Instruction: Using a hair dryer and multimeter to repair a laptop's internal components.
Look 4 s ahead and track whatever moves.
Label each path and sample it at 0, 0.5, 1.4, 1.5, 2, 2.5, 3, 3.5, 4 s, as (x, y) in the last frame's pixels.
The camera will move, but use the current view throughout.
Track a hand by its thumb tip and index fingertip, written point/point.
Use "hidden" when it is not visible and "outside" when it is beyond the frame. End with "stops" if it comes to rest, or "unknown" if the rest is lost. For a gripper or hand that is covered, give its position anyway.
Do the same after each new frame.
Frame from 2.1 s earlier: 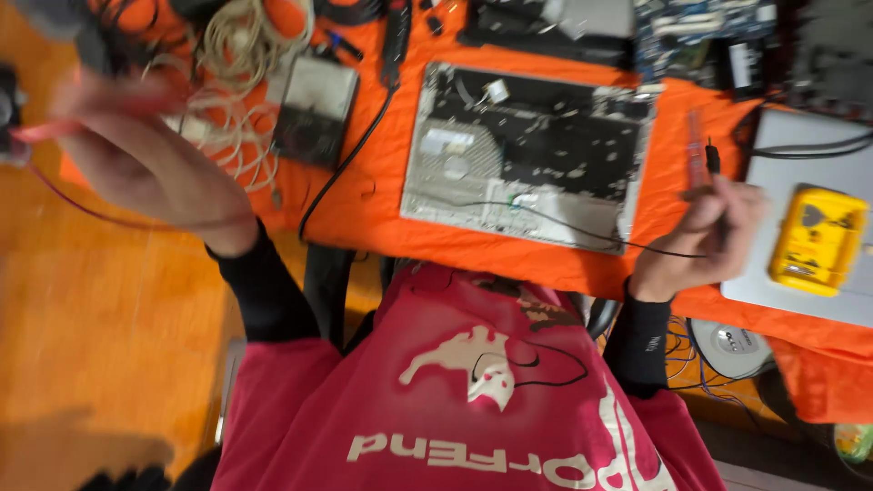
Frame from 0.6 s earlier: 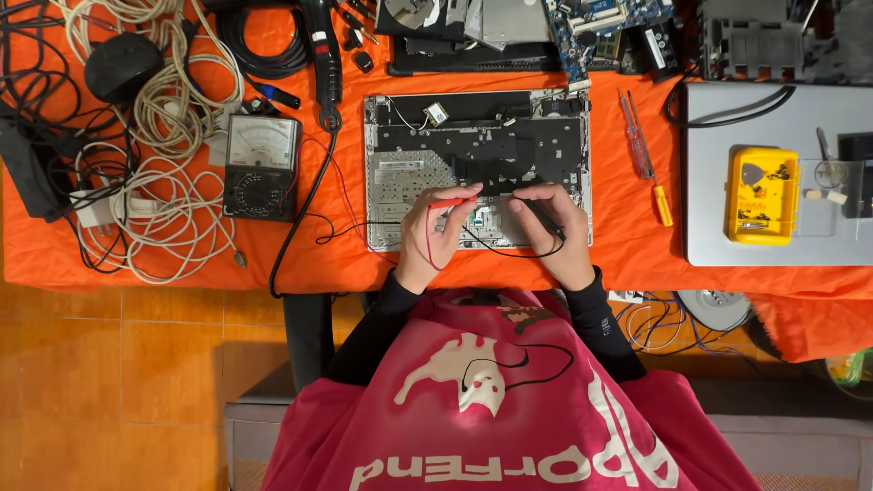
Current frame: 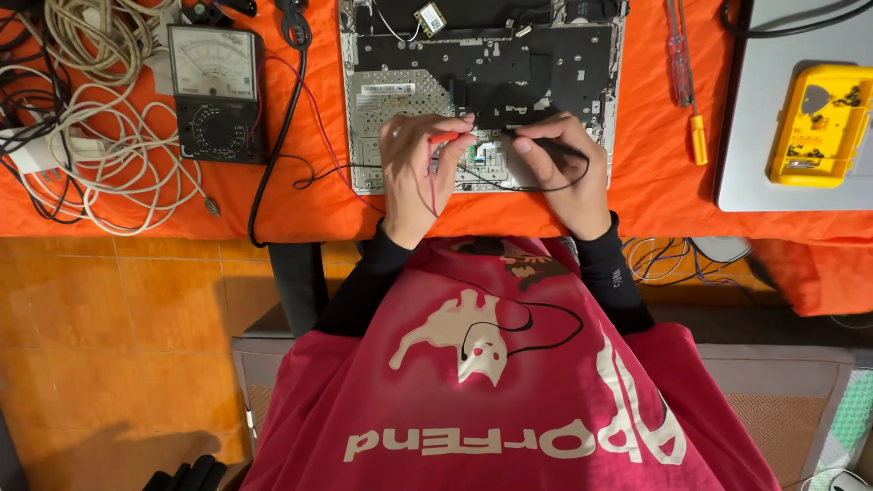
black multimeter probe: (537, 136) (535, 143) (530, 157) (529, 158) (529, 164) (534, 153) (536, 160) (537, 168) (528, 175)
left hand: (468, 135)/(461, 127) (477, 147)/(471, 138) stops
right hand: (520, 145)/(526, 136) (506, 148)/(511, 143) (502, 162)/(506, 156) (503, 162)/(505, 154) (509, 168)/(509, 160) (512, 158)/(512, 150) (513, 159)/(512, 157) (514, 163)/(516, 161) (507, 172)/(509, 168)

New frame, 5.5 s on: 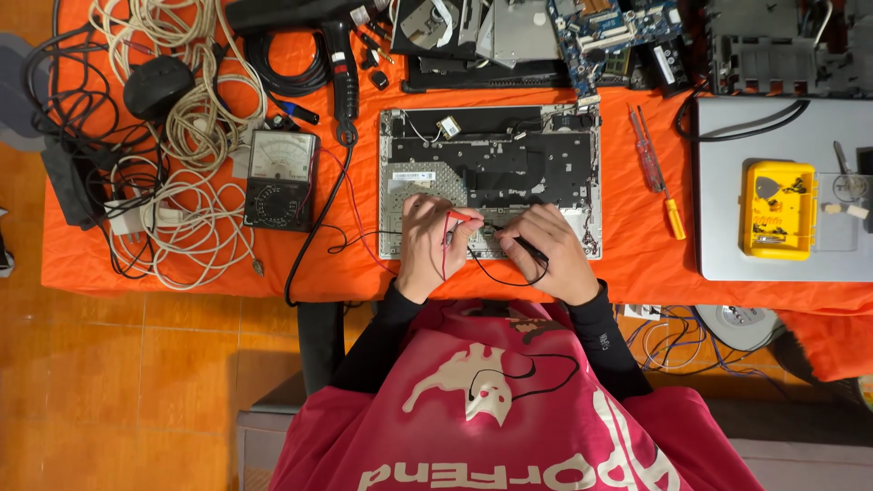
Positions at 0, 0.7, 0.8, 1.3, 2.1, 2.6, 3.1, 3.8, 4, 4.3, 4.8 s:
black multimeter probe: (522, 243) (524, 245) (524, 246) (524, 244) (523, 240) (524, 238) (528, 230) (530, 223) (532, 223) (527, 222) (524, 225)
right hand: (502, 241)/(508, 239) (504, 244)/(511, 243) (503, 244)/(511, 243) (503, 242)/(511, 242) (503, 238)/(509, 238) (505, 234)/(509, 235) (515, 234)/(519, 226) (513, 230)/(515, 212) (518, 228)/(519, 215) (514, 230)/(516, 216) (509, 236)/(513, 222)

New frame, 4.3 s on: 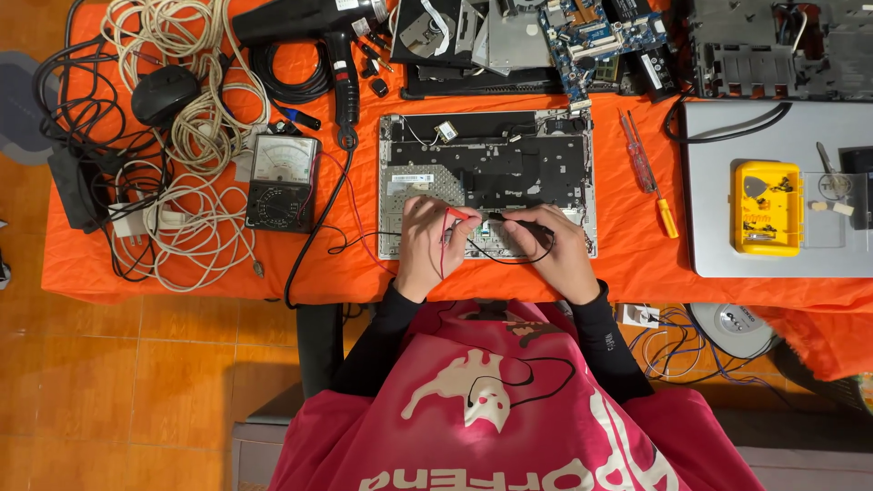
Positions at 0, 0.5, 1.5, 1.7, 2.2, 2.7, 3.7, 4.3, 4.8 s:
red multimeter probe: (461, 215) (462, 214) (460, 223) (458, 226) (457, 233) (455, 234) (460, 240) (460, 240) (461, 232)
black multimeter probe: (521, 221) (519, 224) (520, 247) (521, 233) (515, 247) (509, 248) stops
left hand: (474, 217)/(472, 217) (475, 218)/(473, 217) (472, 225)/(471, 224) (472, 229)/(469, 227) (471, 234)/(471, 234) (469, 237)/(468, 236) (464, 240)/(471, 233) (460, 239)/(471, 236) (456, 234)/(473, 231)
right hand: (508, 229)/(510, 216) (504, 235)/(508, 222) (501, 249)/(508, 245) (511, 234)/(513, 229) (501, 249)/(505, 247) (495, 251)/(499, 248) (492, 262)/(492, 255) (493, 262)/(497, 257) (497, 255)/(498, 248)

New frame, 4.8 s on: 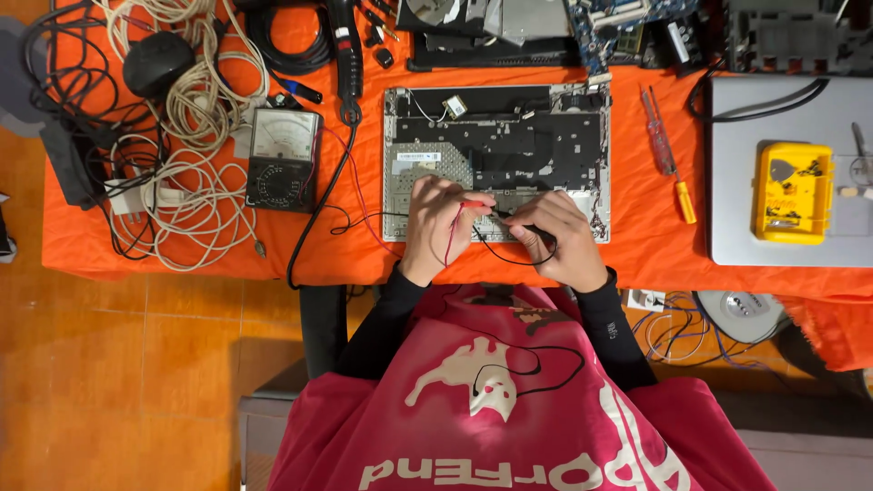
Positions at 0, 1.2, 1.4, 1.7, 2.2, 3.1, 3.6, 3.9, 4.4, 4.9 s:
left hand: (469, 206)/(488, 204) (484, 198)/(489, 201) stops

